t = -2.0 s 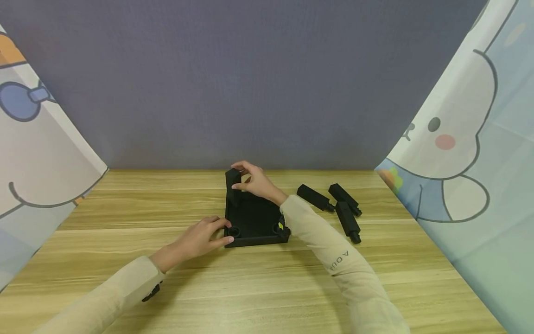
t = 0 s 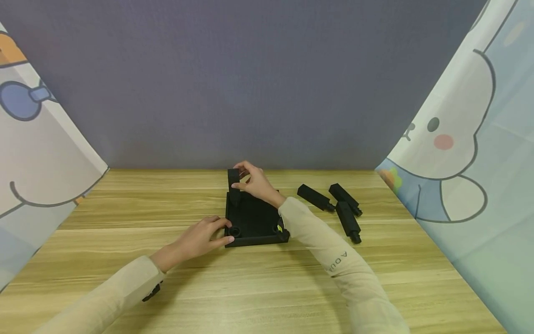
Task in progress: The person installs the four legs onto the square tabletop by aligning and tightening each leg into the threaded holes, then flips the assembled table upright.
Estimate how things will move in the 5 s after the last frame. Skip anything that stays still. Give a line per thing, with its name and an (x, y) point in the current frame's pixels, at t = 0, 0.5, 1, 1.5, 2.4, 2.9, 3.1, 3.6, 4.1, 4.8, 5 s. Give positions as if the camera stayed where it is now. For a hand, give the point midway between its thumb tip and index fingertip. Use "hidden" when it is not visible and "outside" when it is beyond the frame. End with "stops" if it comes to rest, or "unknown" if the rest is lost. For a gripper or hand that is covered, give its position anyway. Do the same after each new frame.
right hand: (229, 178) (229, 178) (229, 178) (228, 178) (228, 178) (231, 178) (235, 178) (247, 180) (264, 182) (288, 185) (294, 185)

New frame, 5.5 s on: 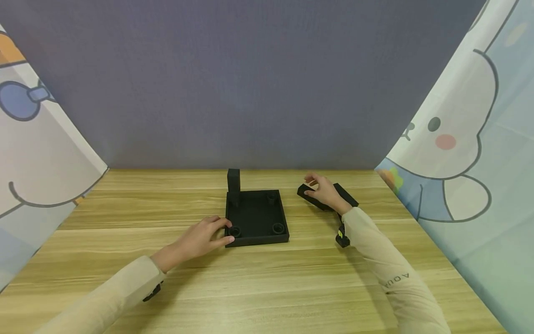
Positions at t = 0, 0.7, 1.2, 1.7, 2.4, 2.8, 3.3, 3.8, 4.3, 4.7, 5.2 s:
black square table leg: (315, 198) (315, 197) (315, 196) (315, 196) (317, 194) (317, 192) (316, 188) (313, 184) (307, 180) (300, 177) (293, 174)
right hand: (305, 187) (308, 192) (308, 192) (308, 192) (311, 188) (313, 186) (314, 181) (313, 176) (309, 174) (303, 172) (296, 168)

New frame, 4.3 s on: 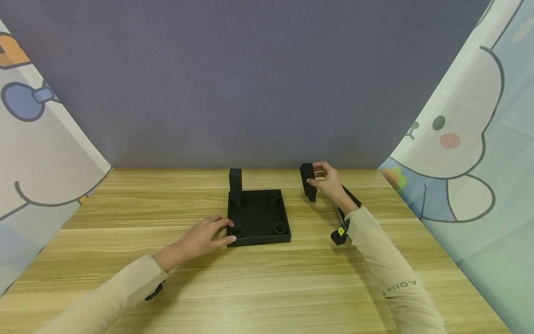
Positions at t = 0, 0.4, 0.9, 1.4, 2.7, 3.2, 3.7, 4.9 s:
black square table leg: (309, 181) (302, 178) (294, 174) (285, 173) (276, 180) stops
right hand: (311, 174) (305, 172) (297, 168) (289, 165) (279, 174) (278, 176) (278, 175) (278, 171)

